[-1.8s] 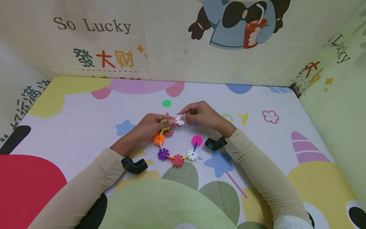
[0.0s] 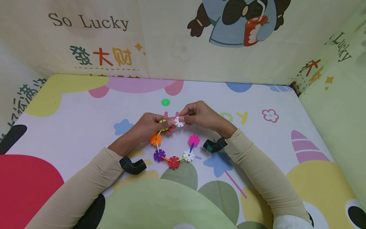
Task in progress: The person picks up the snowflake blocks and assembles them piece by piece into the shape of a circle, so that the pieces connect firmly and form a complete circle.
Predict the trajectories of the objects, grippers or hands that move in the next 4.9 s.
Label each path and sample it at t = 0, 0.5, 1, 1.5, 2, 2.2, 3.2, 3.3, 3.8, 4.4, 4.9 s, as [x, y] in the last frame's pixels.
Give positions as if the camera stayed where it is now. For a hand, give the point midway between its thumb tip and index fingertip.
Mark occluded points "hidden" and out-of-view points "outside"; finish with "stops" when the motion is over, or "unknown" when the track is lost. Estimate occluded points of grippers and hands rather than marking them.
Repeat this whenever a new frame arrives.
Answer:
white snowflake block: [179, 122] [179, 123] [178, 124] [174, 119] [170, 121] stops
right hand: [179, 119] [178, 121] [177, 121] [178, 114] [178, 114] [179, 112] [168, 96] [167, 96] [164, 98] [163, 101] [166, 104]

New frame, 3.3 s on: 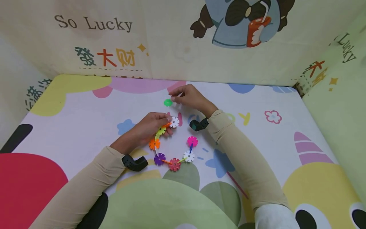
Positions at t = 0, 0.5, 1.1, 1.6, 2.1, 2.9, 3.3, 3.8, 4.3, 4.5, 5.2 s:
green snowflake block: [168, 102] [168, 102] [167, 104] [169, 105] [170, 106] [175, 105] [179, 106] [182, 110] [185, 118] [186, 121] [182, 124]
right hand: [170, 97] [167, 99] [165, 102] [168, 105] [168, 106] [175, 103] [178, 104] [182, 110] [186, 117] [188, 120] [184, 124]

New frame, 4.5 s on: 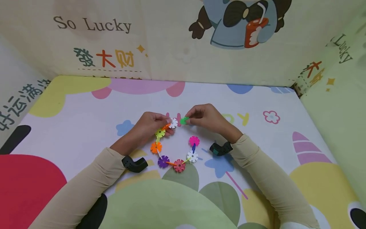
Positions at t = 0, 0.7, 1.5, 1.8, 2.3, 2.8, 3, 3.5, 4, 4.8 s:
green snowflake block: [185, 121] [180, 124] [179, 123] stops
right hand: [186, 121] [182, 125] [182, 125] [181, 125] stops

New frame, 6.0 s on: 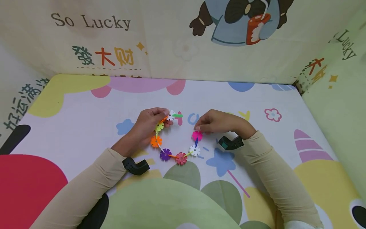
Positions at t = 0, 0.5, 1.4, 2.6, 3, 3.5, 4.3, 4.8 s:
multicolored snowflake block chain: [165, 155] [166, 154] [179, 154] [186, 155] [184, 156] stops
white snowflake block: [171, 115] [171, 115] [173, 118] [176, 121] stops
left hand: [168, 113] [168, 112] [171, 115] [176, 119] stops
right hand: [197, 131] [199, 134] [195, 116] [190, 114] [189, 116] [191, 122] [189, 119] [188, 120]

